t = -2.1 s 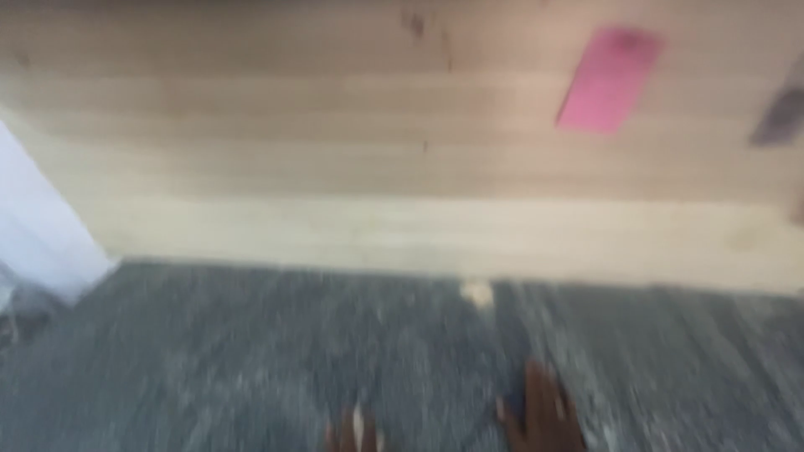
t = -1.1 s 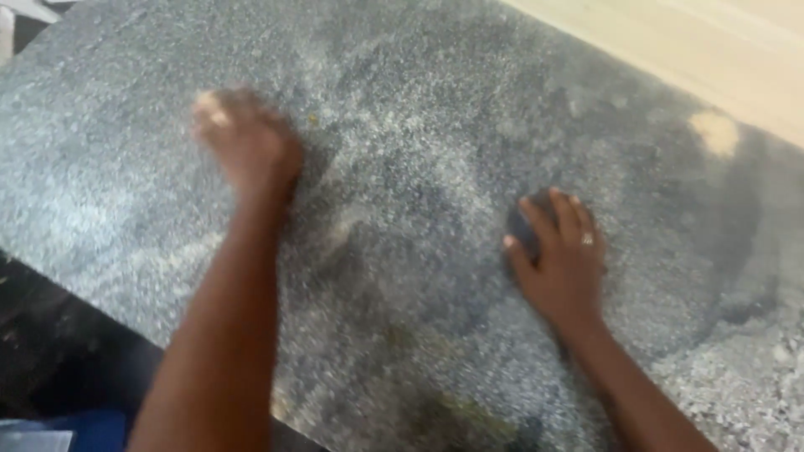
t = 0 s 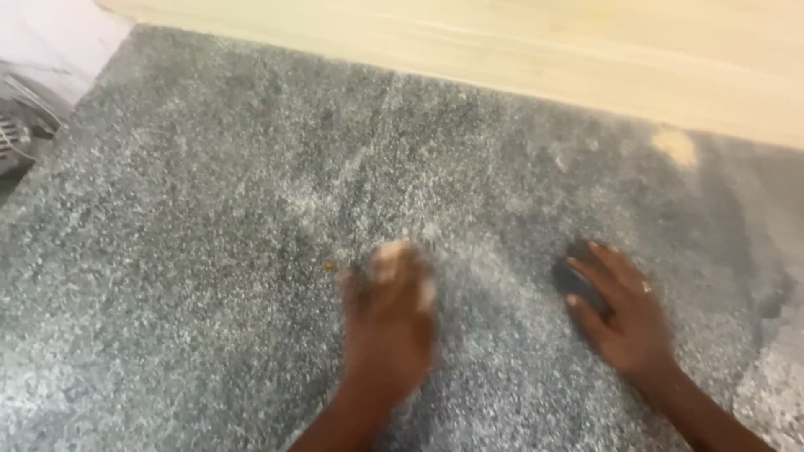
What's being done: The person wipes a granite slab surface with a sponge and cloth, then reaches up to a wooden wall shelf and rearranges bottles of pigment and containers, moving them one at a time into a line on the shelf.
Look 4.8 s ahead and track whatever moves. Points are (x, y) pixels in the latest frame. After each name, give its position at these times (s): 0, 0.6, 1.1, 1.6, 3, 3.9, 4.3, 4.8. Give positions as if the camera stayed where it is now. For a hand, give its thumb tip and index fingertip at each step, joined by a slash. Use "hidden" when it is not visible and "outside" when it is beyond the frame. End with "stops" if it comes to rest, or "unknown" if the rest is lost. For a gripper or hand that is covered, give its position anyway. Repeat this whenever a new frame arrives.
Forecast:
cream cloth: (402, 270) (449, 207) (384, 228) (477, 263) (133, 168) (154, 148) (7, 396) (67, 222)
dark scrubbing sponge: (580, 276) (541, 210) (782, 306) hidden (324, 185) (426, 186) (193, 348) (351, 236)
left hand: (411, 300)/(411, 267) (470, 226)/(442, 182) (417, 239)/(383, 205) (500, 274)/(471, 233) (171, 169)/(131, 144) (181, 153)/(143, 125) (62, 410)/(55, 367) (93, 237)/(87, 205)
right hand: (570, 298)/(573, 260) (531, 223)/(545, 186) (756, 312)/(756, 292) unknown

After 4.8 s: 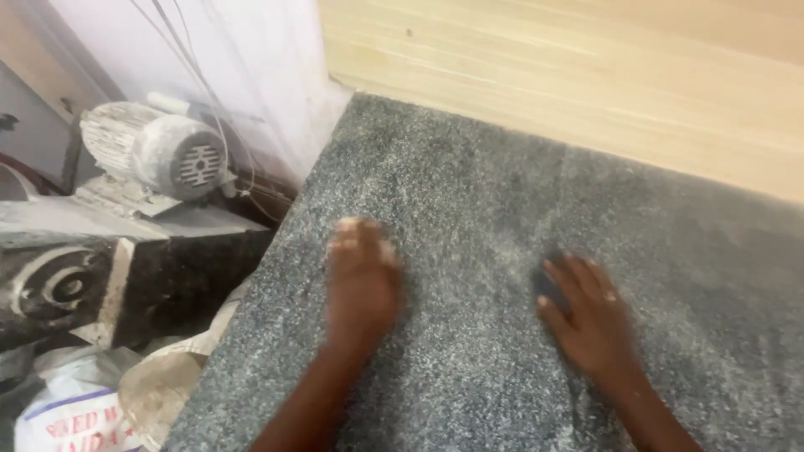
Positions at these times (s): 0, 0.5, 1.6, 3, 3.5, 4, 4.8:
cream cloth: (364, 246) (347, 267) (496, 133) (599, 306) (538, 357) outside outside
dark scrubbing sponge: (555, 281) (557, 270) (605, 213) (686, 272) outside outside outside
left hand: (385, 260)/(374, 234) (364, 270)/(339, 242) (504, 138)/(474, 120) (611, 329)/(586, 290) (565, 377)/(543, 339) outside outside
right hand: (542, 303)/(550, 265) (545, 287)/(554, 254) (599, 217)/(619, 197) (673, 284)/(706, 258) outside outside outside

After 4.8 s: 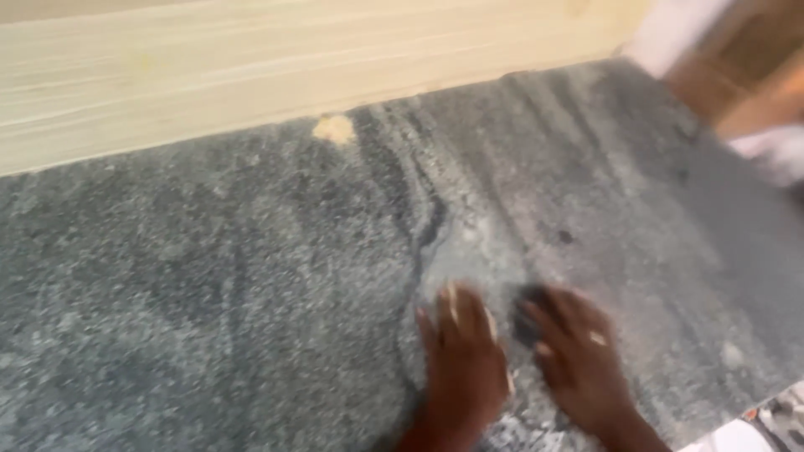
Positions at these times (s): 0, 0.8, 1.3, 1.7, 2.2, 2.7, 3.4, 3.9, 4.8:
cream cloth: (475, 325) (453, 212) (448, 211) (454, 192) (466, 186) (463, 190) (682, 195) outside (520, 294)
dark scrubbing sponge: (533, 316) (612, 251) (719, 178) (551, 160) (584, 80) (505, 128) outside outside (542, 230)
left hand: (502, 343)/(476, 295) (479, 218)/(459, 190) (460, 213)/(438, 188) (470, 188)/(439, 172) (484, 185)/(455, 168) (483, 185)/(451, 167) (700, 216)/(685, 185) outside (547, 299)/(507, 263)
right hand: (540, 337)/(533, 299) (615, 265)/(608, 241) (704, 175)/(706, 180) (559, 164)/(552, 144) (580, 78)/(591, 73) (507, 140)/(501, 126) (796, 242)/outside outside (552, 266)/(537, 233)

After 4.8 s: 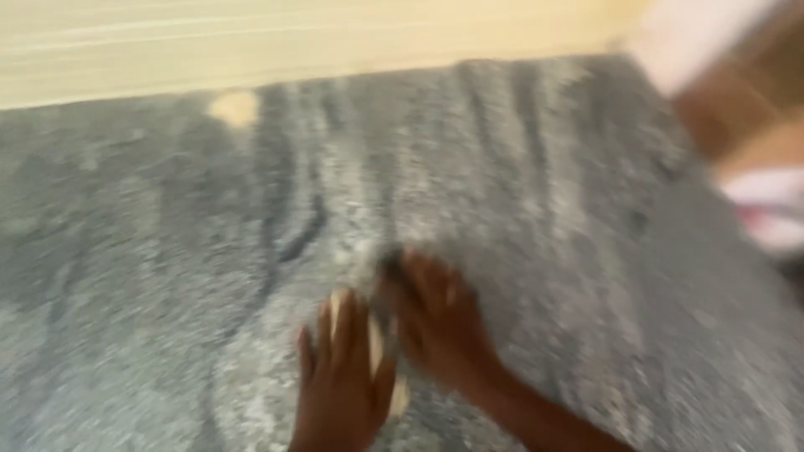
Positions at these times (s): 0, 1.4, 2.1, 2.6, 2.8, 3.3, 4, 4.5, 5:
cream cloth: (363, 342) outside outside outside outside outside outside outside outside
dark scrubbing sponge: (397, 274) (158, 260) (47, 287) outside outside outside outside outside outside
left hand: (394, 352)/(361, 302) outside outside outside outside outside outside outside outside
right hand: (396, 319)/(391, 276) (134, 286)/(134, 242) (39, 320)/(27, 264) outside outside outside outside outside outside

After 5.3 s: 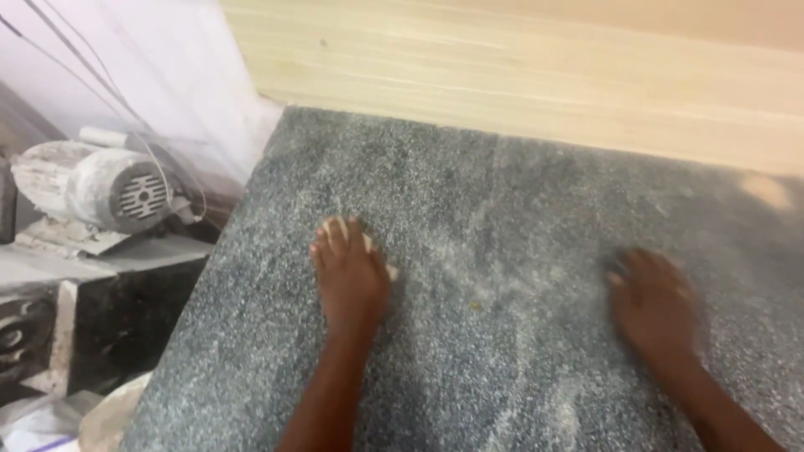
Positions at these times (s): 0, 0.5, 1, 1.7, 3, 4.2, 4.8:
cream cloth: (356, 245) (506, 250) (365, 212) (249, 296) (273, 291) (269, 290) (401, 298)
dark scrubbing sponge: (621, 270) (643, 303) (651, 303) (494, 311) (342, 116) (488, 214) (547, 260)
left hand: (369, 244)/(344, 217) (511, 254)/(501, 231) (384, 206)/(378, 205) (268, 286)/(241, 270) (294, 289)/(262, 263) (289, 287)/(256, 265) (386, 317)/(382, 297)
right hand: (605, 274)/(608, 252) (634, 307)/(648, 282) (643, 309)/(653, 282) (501, 322)/(483, 286) (339, 126)/(340, 103) (484, 208)/(483, 179) (526, 270)/(537, 244)

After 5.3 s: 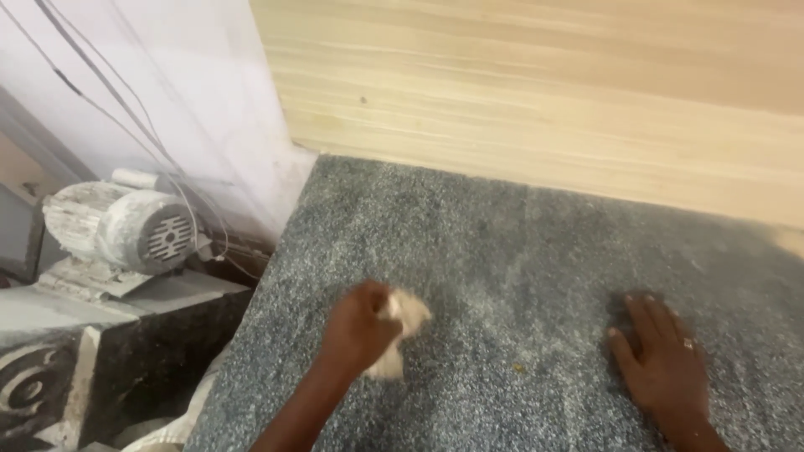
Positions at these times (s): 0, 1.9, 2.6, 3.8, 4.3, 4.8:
left hand: (391, 323)/(388, 299) (423, 39)/outside outside unknown
right hand: (612, 331)/(633, 295) (652, 102)/(681, 37) outside unknown

